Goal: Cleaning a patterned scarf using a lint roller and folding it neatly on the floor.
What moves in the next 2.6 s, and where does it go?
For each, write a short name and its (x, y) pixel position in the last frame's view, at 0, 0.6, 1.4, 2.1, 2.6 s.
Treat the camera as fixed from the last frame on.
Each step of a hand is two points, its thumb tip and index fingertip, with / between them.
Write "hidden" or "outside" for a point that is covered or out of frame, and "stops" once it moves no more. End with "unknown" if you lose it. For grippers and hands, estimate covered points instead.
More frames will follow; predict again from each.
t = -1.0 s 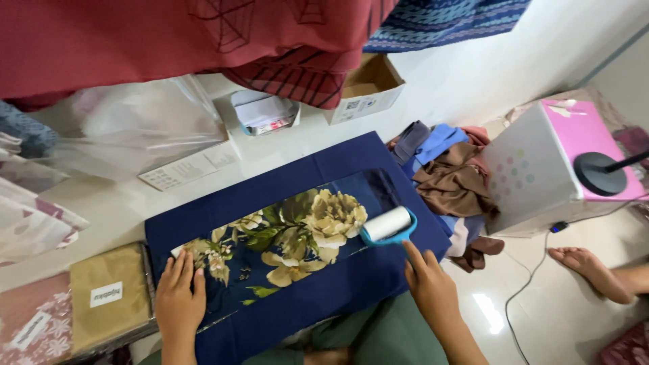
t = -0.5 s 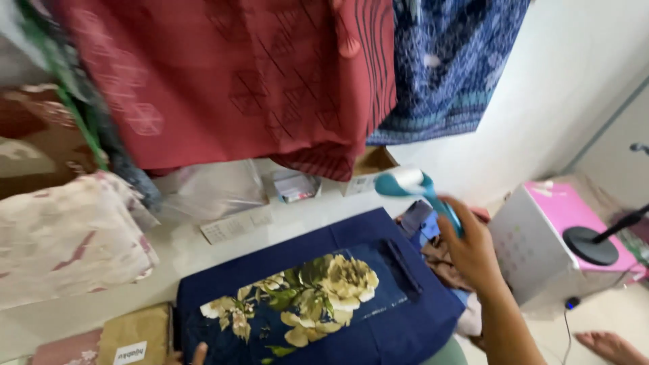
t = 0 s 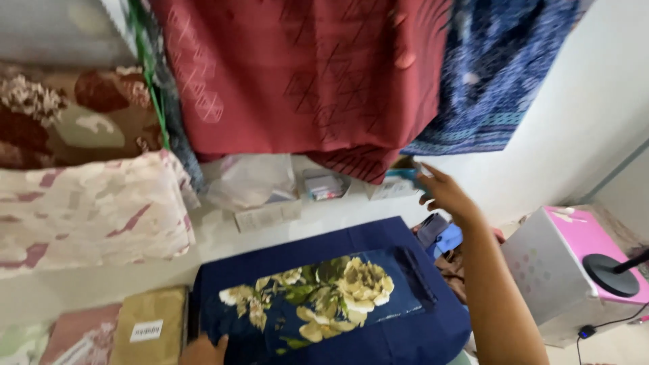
blue-handled lint roller: (407, 175) (418, 163) stops
navy floral scarf: (316, 299) (316, 281) (361, 269) (368, 268) (370, 264)
left hand: (227, 336)/(209, 341) (234, 313)/(224, 276) (394, 265)/(383, 234) (360, 264)/(358, 248) (327, 267)/(337, 254)
right hand: (416, 174)/(422, 166) (321, 315)/(302, 251) (418, 254)/(416, 245) (423, 264)/(421, 255) (317, 316)/(327, 297)

